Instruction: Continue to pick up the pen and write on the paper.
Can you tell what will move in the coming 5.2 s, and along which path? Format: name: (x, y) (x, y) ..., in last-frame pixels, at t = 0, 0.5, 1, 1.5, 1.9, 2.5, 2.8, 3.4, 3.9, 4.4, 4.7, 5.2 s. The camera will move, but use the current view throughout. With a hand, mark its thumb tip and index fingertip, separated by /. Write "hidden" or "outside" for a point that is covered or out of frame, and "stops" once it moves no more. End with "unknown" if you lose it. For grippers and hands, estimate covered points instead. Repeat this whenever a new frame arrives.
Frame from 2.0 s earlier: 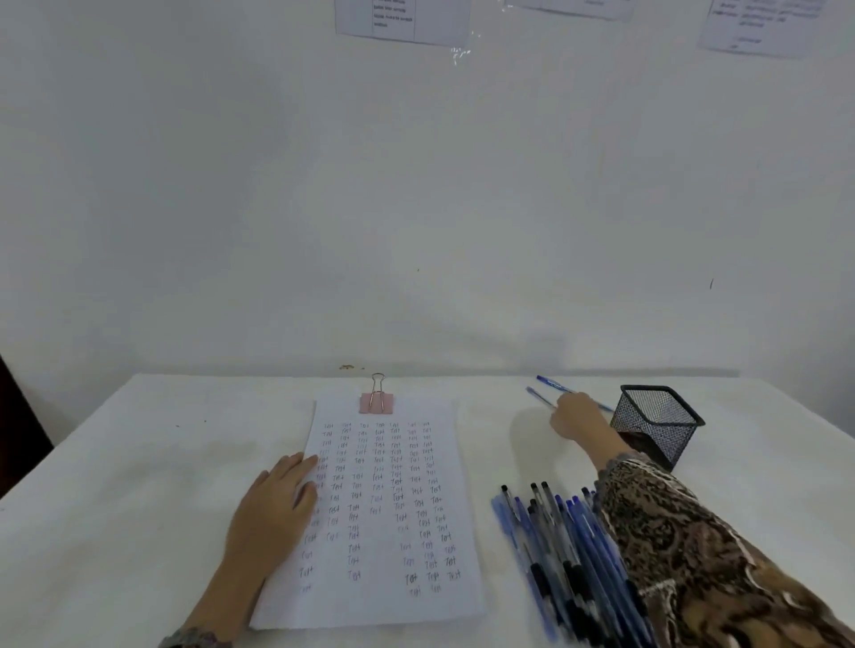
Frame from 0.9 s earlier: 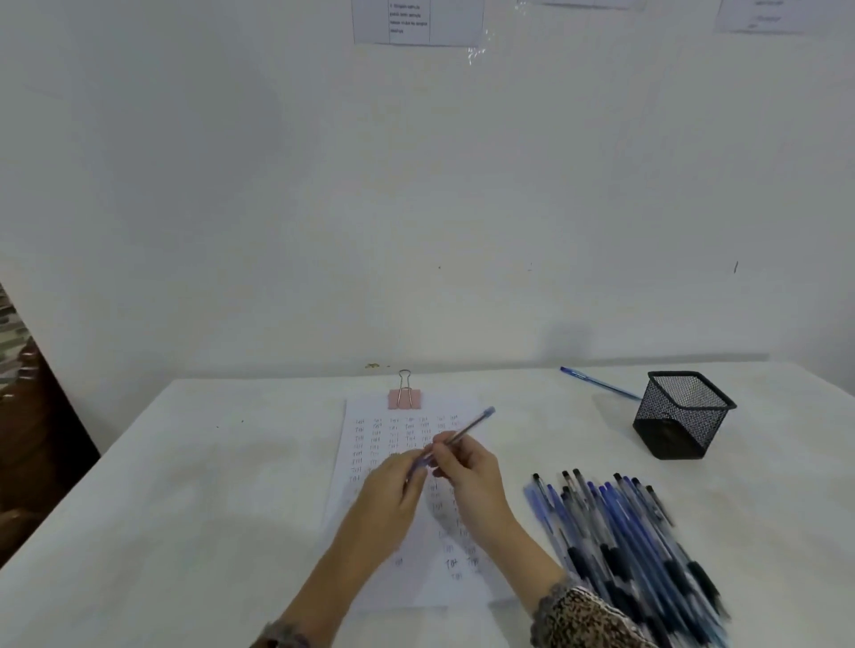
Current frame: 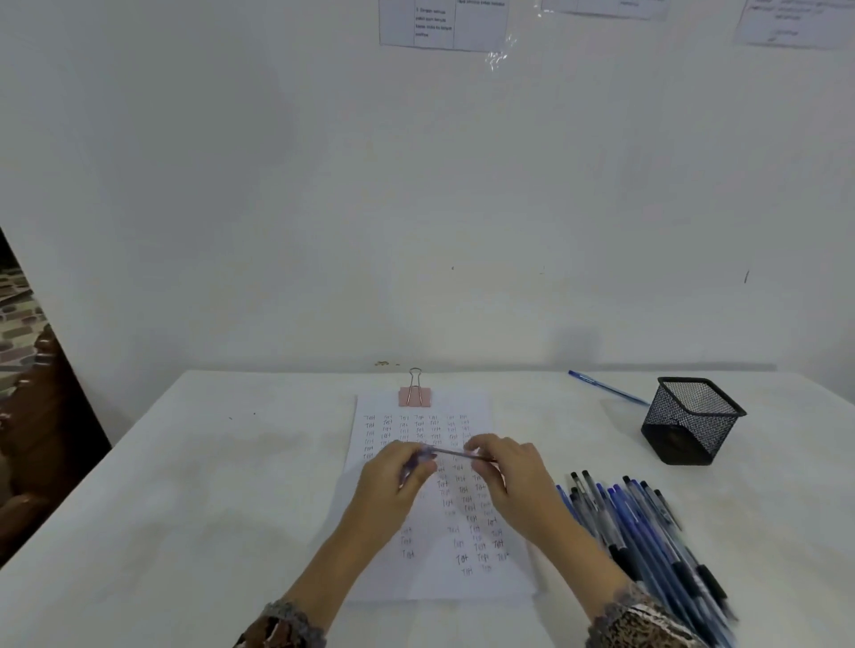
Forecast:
clear pen with light blue cap: (457, 454) (456, 465) (456, 467) (536, 384) (519, 388) (509, 391) (512, 391) (514, 391) (530, 393) (473, 392) (454, 451) (488, 405)
left hand: (433, 460)/(438, 455) (435, 469)/(442, 464) (435, 461)/(440, 431) (357, 453)/(355, 437) (358, 459)/(357, 451) (357, 455)/(356, 440) (358, 455)/(355, 441) (357, 455)/(356, 441) (357, 455)/(355, 440) (369, 447)/(361, 426) (417, 462)/(420, 437) (413, 453)/(425, 444)
right hand: (474, 456)/(459, 446) (487, 458)/(472, 459) (468, 473)/(467, 468) (503, 377)/(500, 386) (485, 403)/(508, 396) (480, 408)/(499, 403) (483, 407)/(501, 404) (486, 407)/(504, 403) (494, 400)/(514, 401) (471, 385)/(461, 392) (420, 453)/(434, 467) (513, 380)/(482, 397)

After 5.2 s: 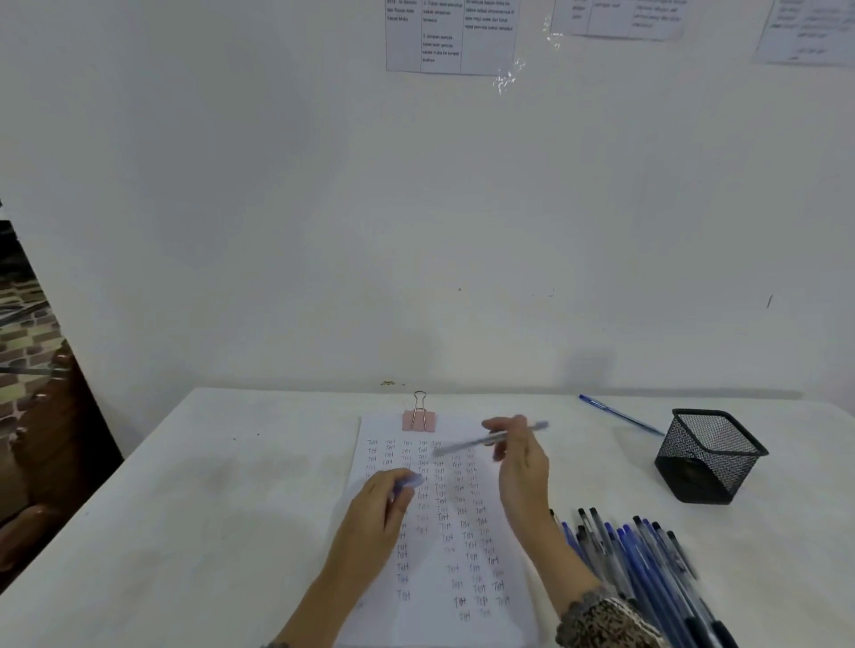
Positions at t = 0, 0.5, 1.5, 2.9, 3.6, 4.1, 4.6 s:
clear pen with light blue cap: (490, 438) (466, 473) (590, 522) hidden hidden hidden hidden
blue retractable pen: (623, 415) (623, 415) (623, 415) (613, 425) (521, 448) (523, 454) (524, 423)
left hand: (412, 486)/(424, 478) (418, 490)/(430, 479) (358, 482)/(354, 459) (344, 488)/(350, 458) stops
right hand: (517, 413)/(485, 430) (493, 446)/(473, 466) (598, 540)/(603, 557) (590, 413)/(592, 407) (564, 409)/(542, 430) (555, 453)/(515, 434) (493, 420)/(506, 418)

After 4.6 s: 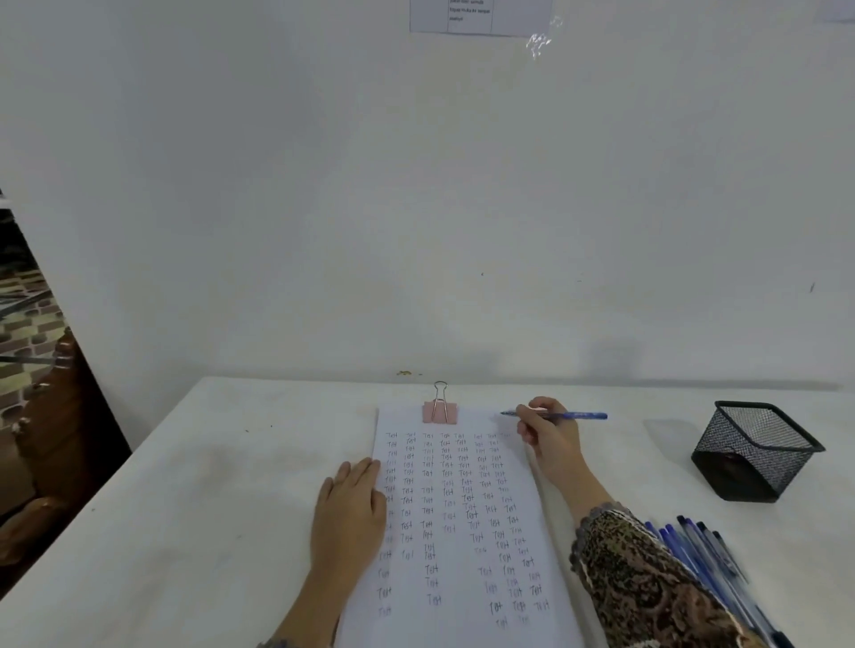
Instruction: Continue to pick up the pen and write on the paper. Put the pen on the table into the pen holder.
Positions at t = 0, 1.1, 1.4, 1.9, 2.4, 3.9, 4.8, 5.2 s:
blue retractable pen: (554, 415) (547, 419) (548, 420) (550, 419) (568, 422) (628, 528) hidden hidden
left hand: (370, 480)/(372, 450) (371, 487)/(373, 454) (370, 489)/(374, 455) (370, 487)/(374, 454) (370, 484)/(372, 453) (368, 486)/(372, 454) (375, 492)/(381, 464) (376, 497)/(381, 465)
right hand: (520, 412)/(535, 411) (516, 431)/(542, 428) (518, 431)/(542, 430) (520, 432)/(546, 430) (590, 394)/(562, 414) (632, 517)/(630, 501) (524, 564)/(513, 545) (523, 561)/(509, 541)

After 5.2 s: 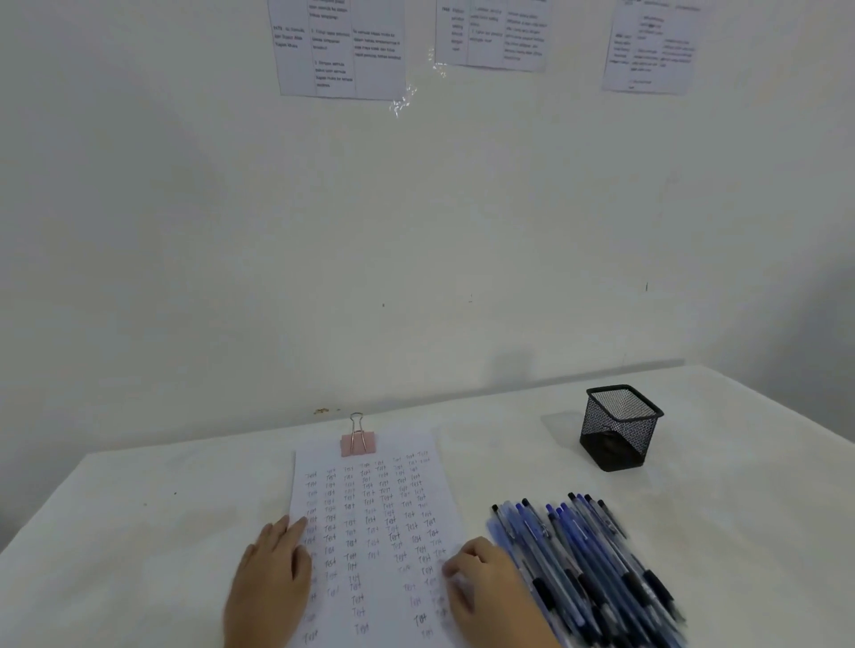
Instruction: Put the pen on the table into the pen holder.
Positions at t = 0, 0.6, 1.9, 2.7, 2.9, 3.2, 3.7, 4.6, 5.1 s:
black mesh pen holder: (620, 428) (620, 428) (620, 428) (527, 433) stops
bunch of blue and black pens: (616, 572) (616, 572) (616, 572) (616, 572) (591, 534) (596, 539) (595, 529) (633, 475) (628, 459)
left hand: (297, 540)/(301, 507) (309, 539)/(298, 510) (304, 546)/(302, 511) (544, 464)/(499, 411) stops
right hand: (444, 566)/(432, 551) (607, 445)/(644, 420) (572, 511)/(609, 485) (574, 520)/(599, 484) (566, 533)/(603, 486) (563, 556)/(601, 487) (578, 548)/(586, 503) (599, 487)/(599, 445) (587, 467)/(598, 439)

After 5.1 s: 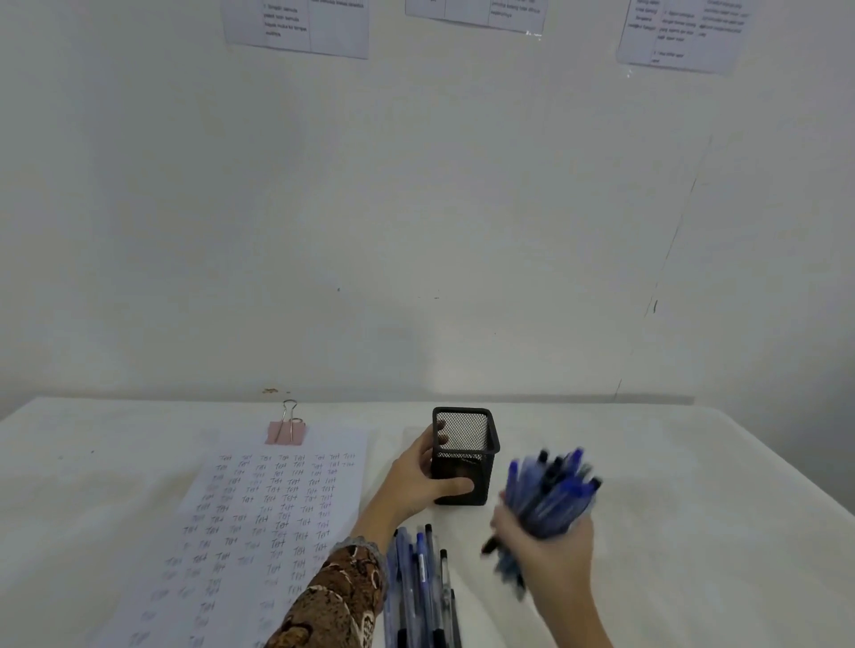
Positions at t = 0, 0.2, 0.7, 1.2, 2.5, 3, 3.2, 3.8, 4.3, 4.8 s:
bunch of blue and black pens: (540, 514) (542, 382) (486, 390) (475, 414) (462, 426) (463, 435) stops
bunch of clear, light blue and black pens: (421, 591) (421, 591) (421, 591) (421, 591) (421, 591) (421, 591) (421, 591) (427, 579) (510, 567) (489, 532)
right hand: (494, 513)/(512, 483) (501, 372)/(518, 357) (454, 390)/(486, 363) (461, 372)/(478, 359) (451, 383)/(461, 364) (465, 458)/(470, 449) (414, 558)/(452, 535) (407, 607)/(442, 559) (473, 594)/(481, 541) (451, 546)/(463, 491)

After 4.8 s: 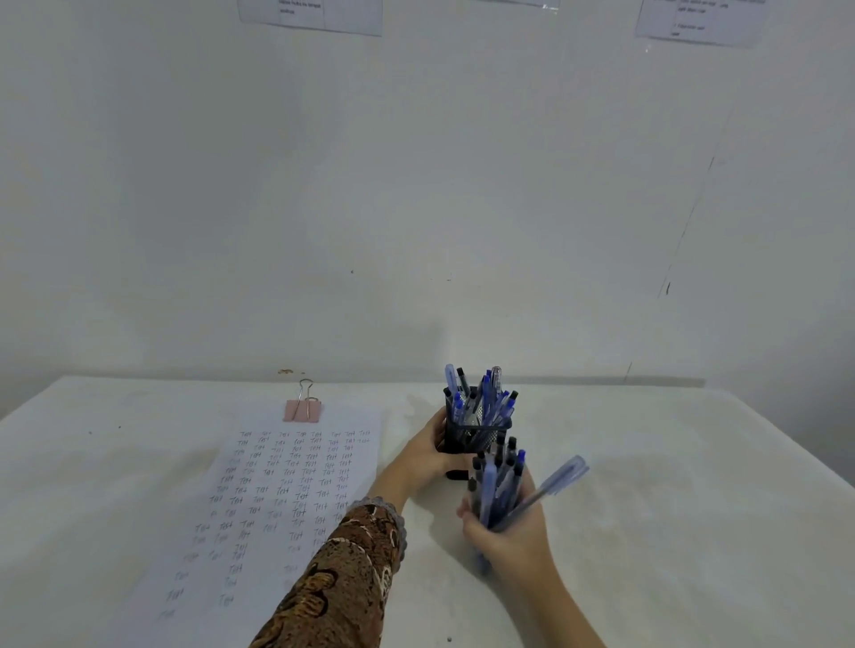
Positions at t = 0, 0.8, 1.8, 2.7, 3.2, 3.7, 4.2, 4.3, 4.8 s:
bunch of clear, light blue and black pens: (502, 504) (503, 510) (499, 350) (482, 361) (482, 361) (481, 362) (483, 365) (481, 366) (481, 375)
left hand: (482, 461)/(467, 408) (470, 455)/(464, 413) (497, 458)/(470, 406) (448, 387)/(430, 362) (463, 328)/(485, 324) (465, 328)/(480, 337) (492, 330)/(495, 336) (488, 331)/(494, 324) (469, 364)/(471, 365)
right hand: (465, 516)/(477, 465) (478, 535)/(478, 487) (472, 361)/(481, 347) (445, 367)/(493, 312) (465, 367)/(496, 294) (472, 371)/(501, 304) (459, 352)/(462, 302) (464, 373)/(492, 295) (475, 320)/(492, 288)

